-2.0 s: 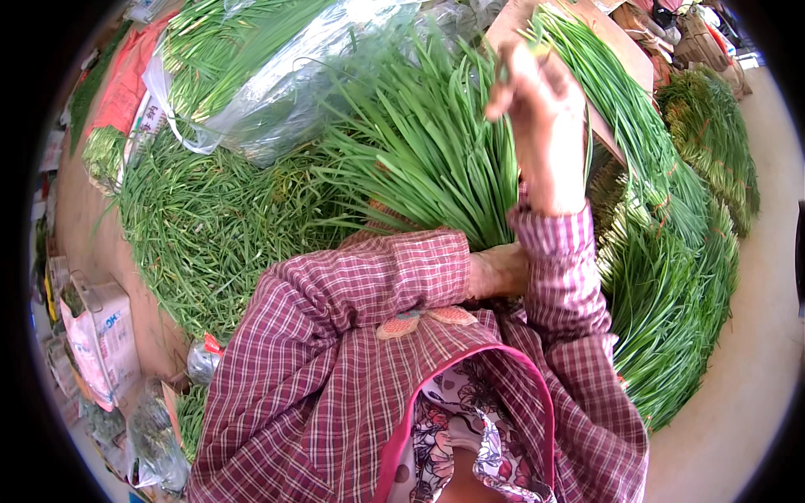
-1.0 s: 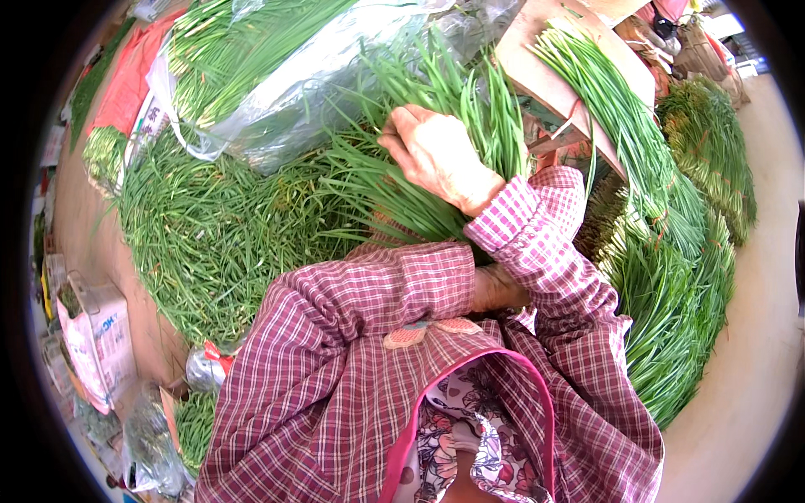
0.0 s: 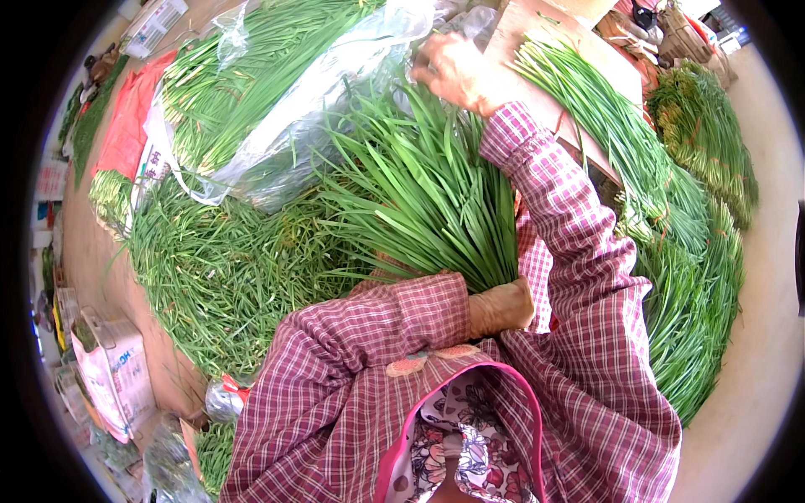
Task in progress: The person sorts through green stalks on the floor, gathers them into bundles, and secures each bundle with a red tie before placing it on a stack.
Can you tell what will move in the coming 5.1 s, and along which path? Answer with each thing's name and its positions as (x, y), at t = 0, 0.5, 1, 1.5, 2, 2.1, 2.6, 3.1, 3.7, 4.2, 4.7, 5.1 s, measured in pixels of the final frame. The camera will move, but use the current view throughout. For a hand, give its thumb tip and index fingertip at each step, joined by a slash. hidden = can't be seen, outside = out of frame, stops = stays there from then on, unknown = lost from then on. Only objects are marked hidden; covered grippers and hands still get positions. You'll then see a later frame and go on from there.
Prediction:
thick handful of green chives: (453, 207) (468, 184) (610, 37) (664, 75) (588, 88) (590, 89) hidden hidden hidden hidden hidden hidden
slim handful of green chives: hidden hidden hidden hidden hidden hidden hidden hidden hidden (275, 110) (271, 99) (249, 65)
left hand: (508, 298)/(503, 300) (509, 204)/(518, 181) unknown
right hand: (415, 69)/(423, 61) (519, 10)/outside (472, 90)/outside (656, 87)/(670, 52) (560, 94)/(571, 57) (563, 96)/(576, 58) (574, 89)/(590, 61) (575, 61)/(584, 35) (226, 140)/(218, 135) (243, 168)/(224, 150) (225, 153)/(220, 133) (217, 80)/(224, 61)

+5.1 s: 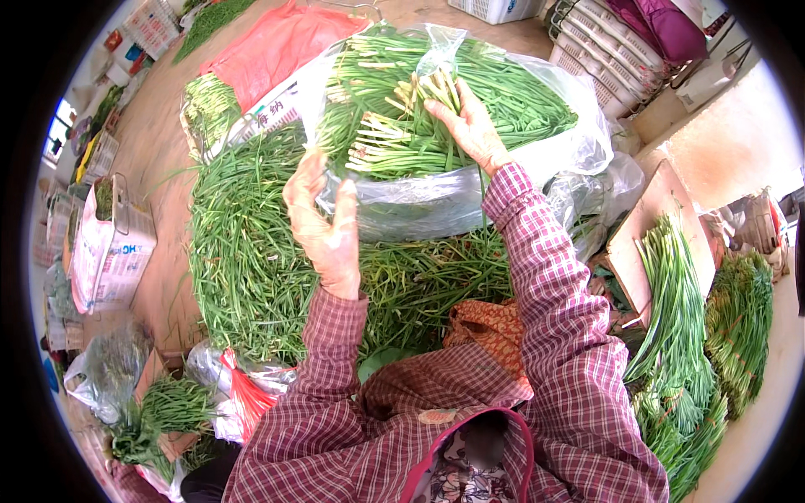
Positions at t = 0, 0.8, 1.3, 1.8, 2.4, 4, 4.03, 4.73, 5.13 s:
slim handful of green chives: (463, 111) (459, 109) (461, 106) (465, 105) (692, 75) (509, 170) (511, 172) (482, 165) (508, 187)
left hand: (350, 185)/(314, 153) (426, 123)/(416, 101) (428, 125)/(422, 112) (412, 125)/(408, 120) (406, 129)/(396, 111) (465, 194)/(514, 142) (468, 195)/(518, 144) (421, 186)/(473, 139) (443, 192)/(529, 155)
right hand: (426, 101)/(435, 82) (414, 134)/(436, 90) (428, 105)/(442, 91) (434, 100)/(449, 90) unknown

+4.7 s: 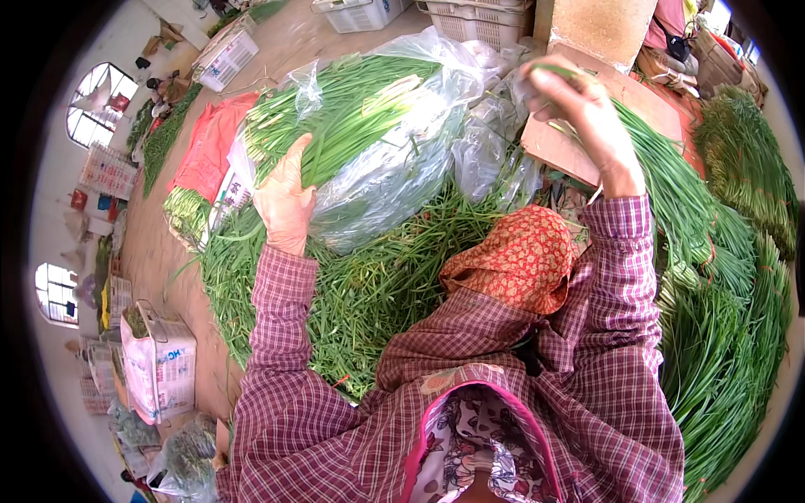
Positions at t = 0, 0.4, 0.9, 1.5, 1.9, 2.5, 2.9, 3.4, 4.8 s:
slim handful of green chives: (333, 145) (346, 146) (358, 153) (334, 146) (354, 159) (353, 162) (345, 169) (353, 179) (345, 183)
left hand: (308, 182)/(308, 134) (316, 176)/(329, 119) (318, 168)/(343, 115) (335, 182)/(332, 162) (331, 186)/(327, 147) (323, 186)/(328, 141) (327, 199)/(320, 154) (335, 204)/(334, 158) (359, 203)/(384, 190)
right hand: (533, 72)/(521, 66) (421, 105)/(426, 88) (425, 94)/(424, 90) (515, 108)/(512, 104) (450, 87)/(456, 82) (438, 128)/(452, 118) (489, 107)/(504, 103) (433, 104)/(438, 98) (371, 125)/(381, 119)

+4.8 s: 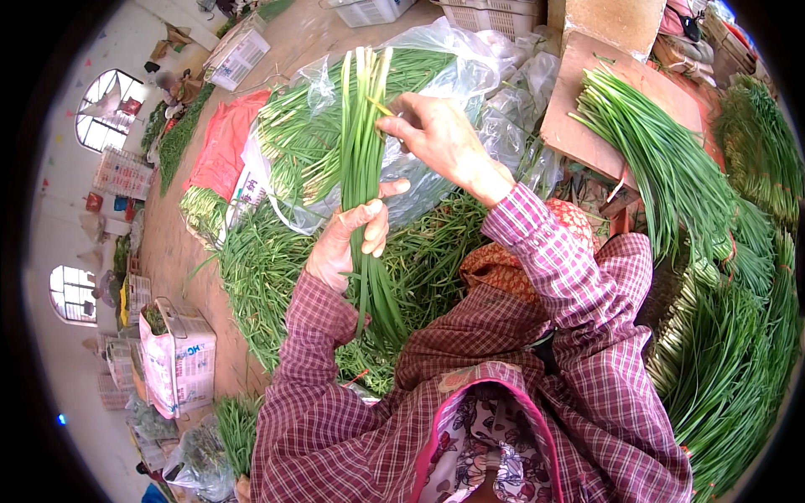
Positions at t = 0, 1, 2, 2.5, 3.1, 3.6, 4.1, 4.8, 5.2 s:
slim handful of green chives: (361, 182) (361, 194) (409, 209) (412, 223) (415, 241) (378, 197) (421, 166) (740, 150) (677, 136)
left hand: (376, 202)/(402, 188) (368, 210)/(407, 197) (413, 233)/(449, 240) (416, 245)/(447, 254) (422, 268)/(449, 269) (407, 219)/(419, 212) (333, 186)/(310, 103) (541, 65)/(523, 22) (611, 170)/(654, 111)
right hand: (385, 122)/(396, 115) (419, 67)/(424, 73) (399, 86)/(407, 85) (463, 78)/(457, 53) (471, 72)/(478, 68) (410, 157)/(422, 113) (367, 170)/(379, 124) (712, 122)/(715, 95) (657, 123)/(654, 97)

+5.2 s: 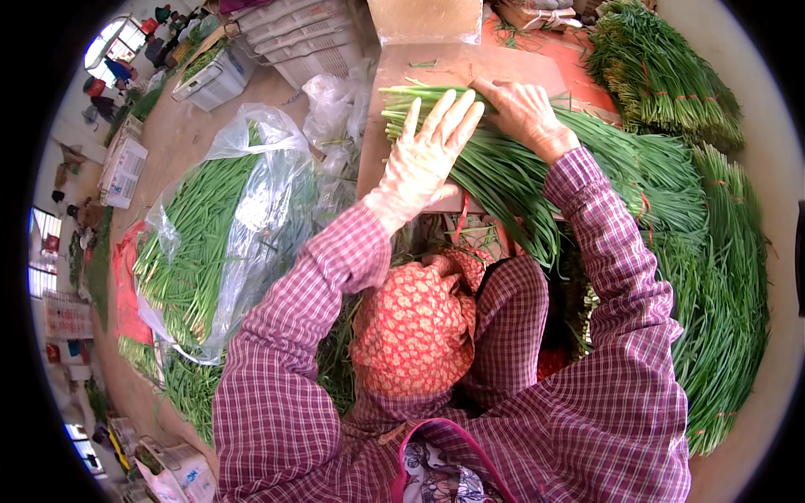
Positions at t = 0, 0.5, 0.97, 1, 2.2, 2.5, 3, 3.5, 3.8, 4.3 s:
large bundle of green chives: (503, 151) (507, 151) (516, 146) (518, 145) (523, 143) (522, 149) (518, 152) (484, 205) (480, 204) (478, 202)
red plastic tie: (464, 211) (464, 211) (464, 211) (464, 211) (455, 136) (441, 144) (448, 130) (424, 203) stops
left hand: (453, 190)/(475, 107) (448, 167)/(465, 95) (438, 162)/(468, 94) (439, 161)/(469, 94) (444, 60)/(446, 53) (470, 83)/(459, 82) (463, 97)/(462, 100) (423, 172)/(423, 178) (422, 171)/(424, 174) (416, 172)/(423, 166)
right hand: (494, 110)/(481, 83) (478, 180)/(469, 111) (489, 172)/(471, 133) (491, 181)/(472, 150) (460, 113)/(465, 112) (455, 121)/(458, 120) (456, 118)/(458, 114) (429, 167)/(444, 170) stops

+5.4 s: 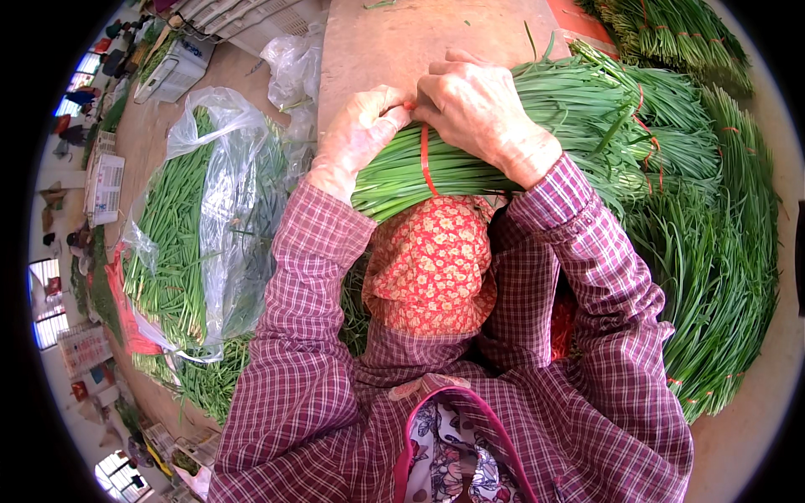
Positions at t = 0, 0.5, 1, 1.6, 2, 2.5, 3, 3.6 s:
left hand: (405, 115)/(412, 106) (414, 117)/(416, 110) (419, 116)/(424, 104) (421, 116)/(424, 106) (421, 119)/(422, 101) (418, 120)/(425, 105) (417, 121)/(428, 106) (421, 127)/(428, 110)
right hand: (423, 113)/(437, 102) (428, 112)/(442, 100) (425, 115)/(447, 105) (427, 116)/(445, 106) (423, 115)/(445, 116) (425, 114)/(441, 115) (428, 115)/(441, 116) (426, 120)/(447, 119)

